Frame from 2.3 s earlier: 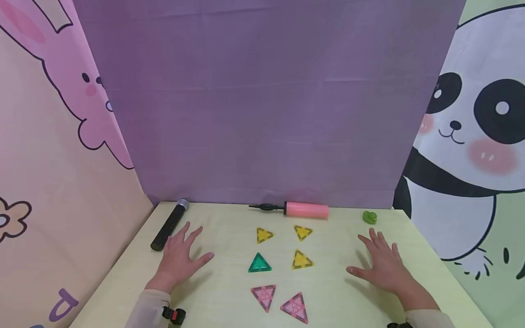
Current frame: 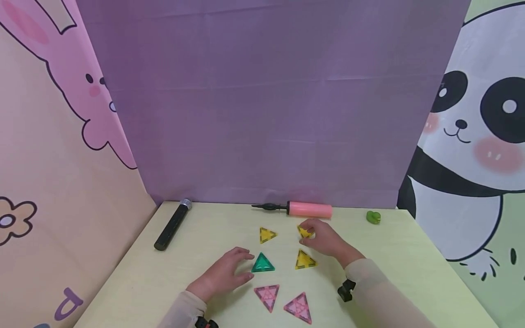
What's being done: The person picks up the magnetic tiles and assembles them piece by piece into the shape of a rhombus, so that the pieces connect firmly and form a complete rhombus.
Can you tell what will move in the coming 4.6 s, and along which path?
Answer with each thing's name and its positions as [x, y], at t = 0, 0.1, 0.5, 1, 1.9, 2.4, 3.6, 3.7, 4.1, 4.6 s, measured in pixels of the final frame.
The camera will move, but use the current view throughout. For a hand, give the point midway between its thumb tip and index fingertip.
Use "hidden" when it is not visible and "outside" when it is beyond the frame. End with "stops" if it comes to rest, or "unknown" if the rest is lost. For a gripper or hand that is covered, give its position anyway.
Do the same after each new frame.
green triangular magnetic tile: [262, 264] [262, 264] [262, 264] [263, 263] [246, 258] [242, 256] [236, 254] stops
left hand: [264, 260] [266, 263] [271, 269] [273, 275] [259, 264] [252, 261] [245, 258] stops
right hand: [308, 230] [306, 231] [298, 232] [292, 234] [284, 232] [281, 235] [274, 231] stops

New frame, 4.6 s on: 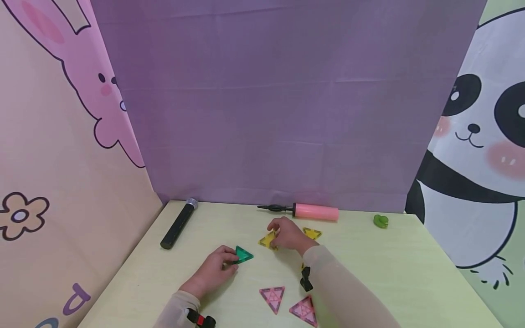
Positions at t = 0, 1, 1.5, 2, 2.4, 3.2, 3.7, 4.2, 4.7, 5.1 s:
green triangular magnetic tile: [242, 255] [252, 258] [255, 257] [258, 257] [260, 258] [260, 259] [260, 259] [260, 258] [268, 254] [273, 251]
left hand: [250, 258] [260, 261] [263, 262] [266, 263] stops
right hand: [278, 234] [282, 235] [282, 235] [281, 238] [280, 240] [276, 243] [277, 250] [278, 250] [285, 245] [290, 243]

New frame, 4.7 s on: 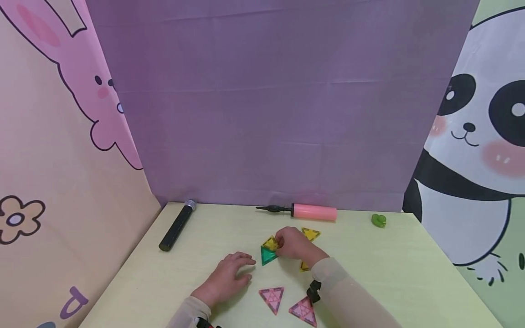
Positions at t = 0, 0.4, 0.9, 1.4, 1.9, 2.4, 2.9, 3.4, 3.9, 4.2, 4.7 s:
green triangular magnetic tile: [267, 255] [272, 252] [277, 249] [277, 250] [277, 250] [277, 250] [277, 250] [276, 250] [275, 253] [274, 255] [271, 259]
yellow triangular magnetic tile: [271, 244] [276, 241] [281, 239] [282, 239] [281, 239] [282, 239] [281, 239] [281, 240] [279, 242] [278, 244] [276, 248]
pink triangular magnetic tile: [272, 298] [272, 298] [272, 298] [274, 297] [273, 297] [272, 296] [271, 294] [269, 289] [266, 277] [260, 268] [257, 263]
left hand: [265, 264] [275, 275] [284, 285] [288, 292] [288, 293] [287, 292] [284, 288] [280, 278] [274, 268] [271, 259] [267, 256]
right hand: [284, 246] [289, 244] [294, 242] [295, 241] [294, 241] [294, 240] [294, 241] [294, 242] [292, 244] [292, 246] [290, 250]

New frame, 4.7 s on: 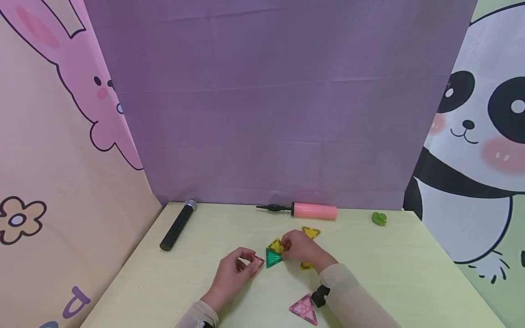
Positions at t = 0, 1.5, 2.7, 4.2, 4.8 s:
green triangular magnetic tile: [272, 258] [270, 264] [265, 269] stops
yellow triangular magnetic tile: [276, 247] [274, 253] [269, 256] [268, 258] [267, 260]
right hand: [290, 249] [289, 255] [284, 260] stops

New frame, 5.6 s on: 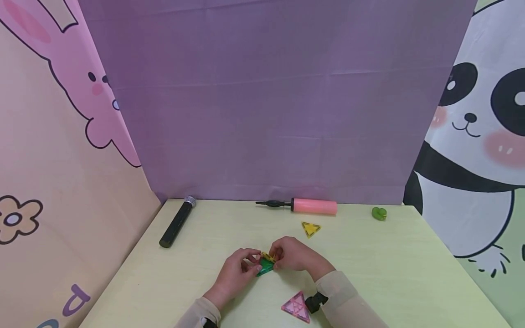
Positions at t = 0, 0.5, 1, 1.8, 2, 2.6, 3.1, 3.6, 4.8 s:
yellow triangular magnetic tile: hidden hidden [305, 262] [308, 261] [310, 262] [312, 265] [316, 266] [319, 267] [319, 273]
left hand: [271, 256] [271, 255] [271, 256] [282, 266] [297, 290] [304, 306] stops
right hand: [282, 259] [289, 252] [307, 249] [315, 254] [317, 255] [319, 258] [321, 258] [327, 256] [330, 267]

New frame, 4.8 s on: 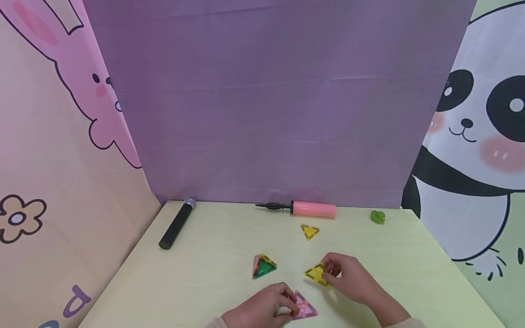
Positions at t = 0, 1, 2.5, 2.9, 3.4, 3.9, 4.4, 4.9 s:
yellow triangular magnetic tile: [317, 274] [308, 289] stops
right hand: [329, 268] [319, 282] [325, 267] [327, 238] [321, 229] [316, 231] [318, 232] [320, 232]

